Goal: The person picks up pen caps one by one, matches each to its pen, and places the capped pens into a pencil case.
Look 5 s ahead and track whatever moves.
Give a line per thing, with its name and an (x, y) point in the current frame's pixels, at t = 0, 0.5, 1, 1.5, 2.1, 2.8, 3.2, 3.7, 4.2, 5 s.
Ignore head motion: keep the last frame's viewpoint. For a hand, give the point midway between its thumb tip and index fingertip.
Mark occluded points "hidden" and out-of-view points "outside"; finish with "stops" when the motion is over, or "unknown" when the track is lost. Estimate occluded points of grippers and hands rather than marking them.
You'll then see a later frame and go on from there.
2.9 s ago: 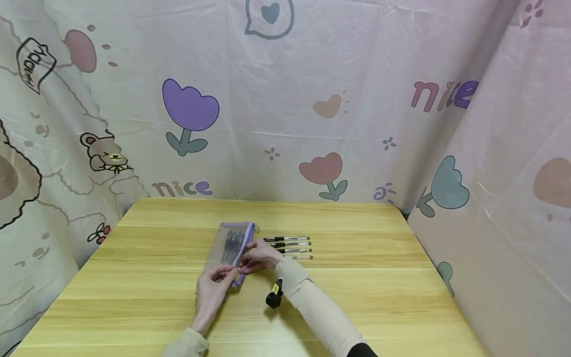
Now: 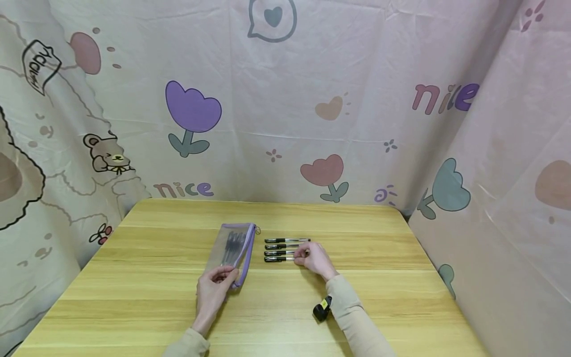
black-capped clear pen: (288, 258) (288, 259) (288, 258) (288, 257) (288, 252) (289, 242) (290, 241) (278, 250) (250, 252) (242, 252)
right hand: (288, 262) (288, 263) (288, 262) (288, 262) (287, 257) (285, 248) (283, 250) (270, 254) (242, 256) (231, 259)

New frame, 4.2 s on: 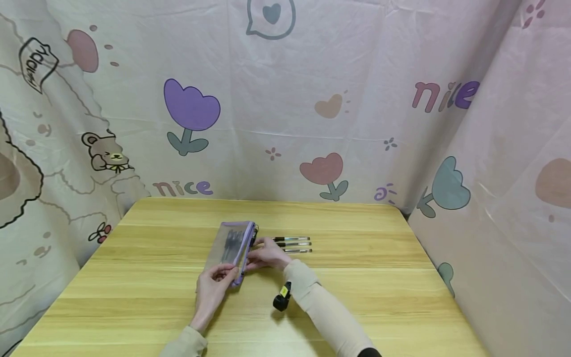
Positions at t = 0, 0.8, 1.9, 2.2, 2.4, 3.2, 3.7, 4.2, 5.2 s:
black-capped clear pen: (289, 251) (289, 251) (289, 251) (287, 251) (288, 251) (287, 251) (287, 251) (287, 249) (278, 245)
right hand: (241, 255) (230, 257) (282, 253) (286, 254) (285, 254) (284, 254) (285, 254) (285, 254) (273, 252)

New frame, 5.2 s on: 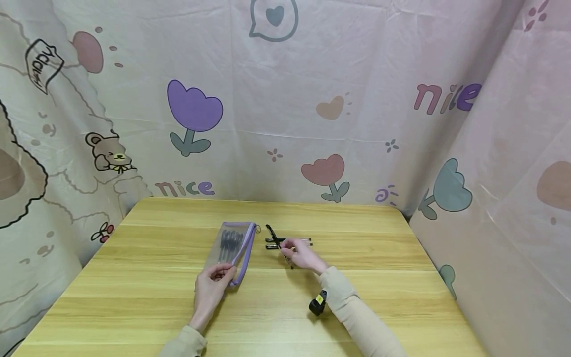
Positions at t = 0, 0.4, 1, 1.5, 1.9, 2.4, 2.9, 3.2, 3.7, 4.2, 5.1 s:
black-capped clear pen: (279, 246) (274, 248) (262, 252) (248, 254) (242, 252) hidden hidden hidden hidden hidden hidden
right hand: (275, 253) (266, 254) (255, 254) (242, 252) (234, 254) (243, 253) (275, 250) (280, 251) stops

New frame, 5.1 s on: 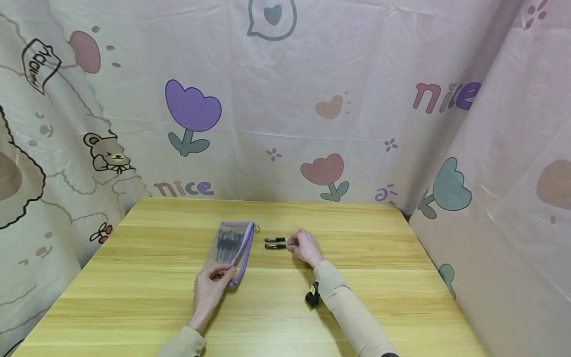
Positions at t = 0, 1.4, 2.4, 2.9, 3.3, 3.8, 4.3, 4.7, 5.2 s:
black-capped clear pen: (288, 246) (276, 248) (251, 254) (242, 250) hidden hidden hidden hidden hidden
right hand: (282, 250) (269, 252) (243, 255) (234, 255) (237, 253) (275, 241) (280, 242) (280, 243) (274, 242)

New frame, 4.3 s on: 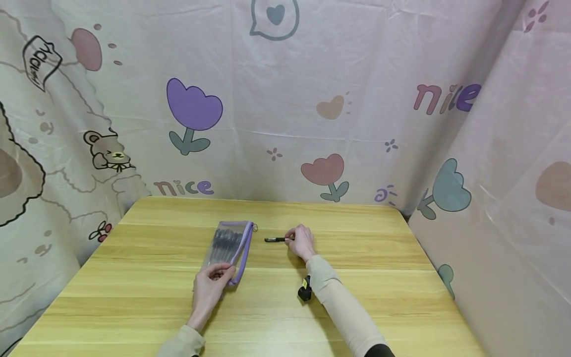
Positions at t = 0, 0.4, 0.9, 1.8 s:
black-capped clear pen: (287, 239) (287, 240) (283, 239) (265, 248)
right hand: (280, 242) (280, 242) (274, 242) (256, 248)

